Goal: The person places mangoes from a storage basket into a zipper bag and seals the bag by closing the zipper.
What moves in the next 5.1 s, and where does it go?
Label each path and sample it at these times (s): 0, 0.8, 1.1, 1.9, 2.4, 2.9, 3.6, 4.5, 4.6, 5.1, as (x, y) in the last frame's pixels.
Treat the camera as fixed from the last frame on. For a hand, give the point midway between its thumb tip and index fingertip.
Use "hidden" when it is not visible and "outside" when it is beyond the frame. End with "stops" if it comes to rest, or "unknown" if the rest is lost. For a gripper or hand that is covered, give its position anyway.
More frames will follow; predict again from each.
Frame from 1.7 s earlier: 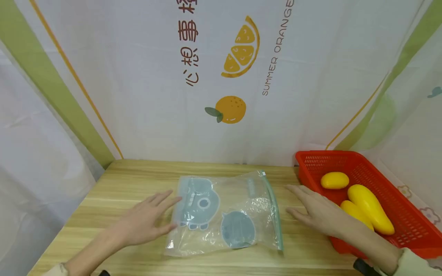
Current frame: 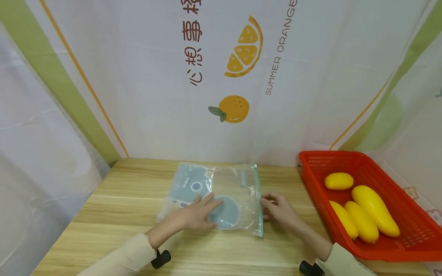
clear zipper bag with blue print: (213, 198) (212, 199) (213, 200) (211, 199) (208, 198) (208, 198) (206, 194) (204, 195) (203, 196) (204, 202)
left hand: (217, 215) (250, 203) (253, 201) (253, 201) (249, 208) (246, 213) (228, 196) (220, 192) stops
right hand: (257, 201) (253, 196) (252, 200) (251, 198) (250, 194) (249, 192) (252, 193) (246, 196) stops

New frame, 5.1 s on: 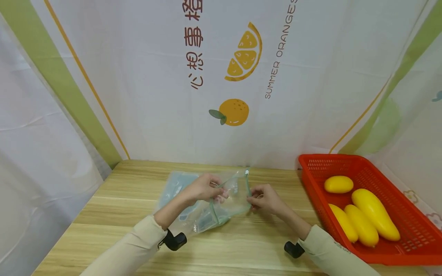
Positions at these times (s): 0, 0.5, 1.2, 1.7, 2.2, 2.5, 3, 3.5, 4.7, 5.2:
clear zipper bag with blue print: (204, 203) (204, 205) (196, 210) stops
left hand: (221, 193) (223, 194) (215, 201) stops
right hand: (245, 201) (246, 198) (263, 198) (284, 191) (307, 180) (318, 179) (327, 191) (331, 200) unknown

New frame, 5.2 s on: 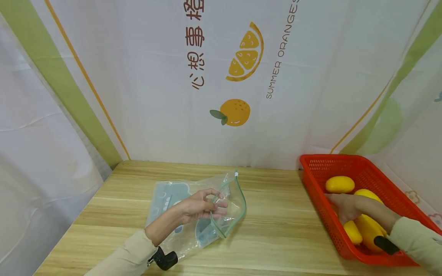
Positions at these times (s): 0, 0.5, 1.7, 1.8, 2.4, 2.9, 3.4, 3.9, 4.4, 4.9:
yellow mango: hidden hidden (357, 190) (357, 187) (339, 183) (324, 179) (306, 180) (280, 182) (262, 183) (253, 188)
left hand: (217, 204) (217, 203) (215, 200) (215, 200) (218, 202) (218, 201) (220, 198) (221, 197) (222, 196) (226, 193)

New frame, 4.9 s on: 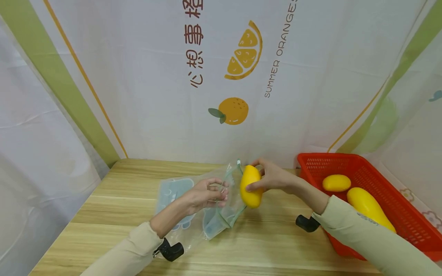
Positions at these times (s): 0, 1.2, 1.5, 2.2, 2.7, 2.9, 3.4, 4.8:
clear zipper bag with blue print: (201, 206) (194, 205) (192, 201) (189, 202) stops
yellow mango: (251, 186) (237, 203) (234, 204) stops
left hand: (224, 191) (221, 183) (222, 181) (218, 183) (215, 188) (215, 189) (215, 189) (215, 183)
right hand: (246, 179) (254, 178) (263, 179) (285, 176) (303, 172) (311, 171) (318, 173) (337, 192)

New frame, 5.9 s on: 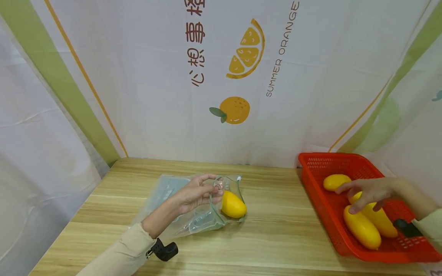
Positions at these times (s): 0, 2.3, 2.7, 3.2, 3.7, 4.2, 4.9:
yellow mango: (362, 227) (355, 209) (356, 192) (340, 173) (318, 166) (292, 169) (274, 175)
left hand: (216, 185) (215, 185) (214, 182) (213, 179) stops
right hand: (342, 202) (345, 199) (347, 186) (335, 166) (313, 161) (287, 164) (268, 170)

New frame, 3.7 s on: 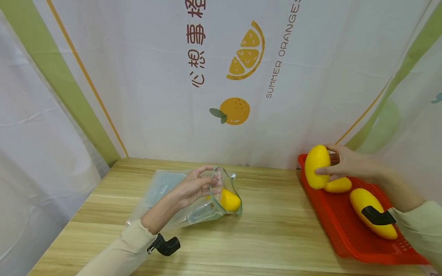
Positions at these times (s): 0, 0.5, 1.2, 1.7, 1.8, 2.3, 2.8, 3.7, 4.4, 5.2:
yellow mango: (318, 167) (292, 170) (274, 176) (269, 183) (268, 184) (254, 184) (243, 189) (229, 204) stops
right hand: (312, 162) (286, 165) (268, 170) (263, 177) (263, 177) (249, 178) (238, 184) (250, 185) (252, 195) (239, 205)

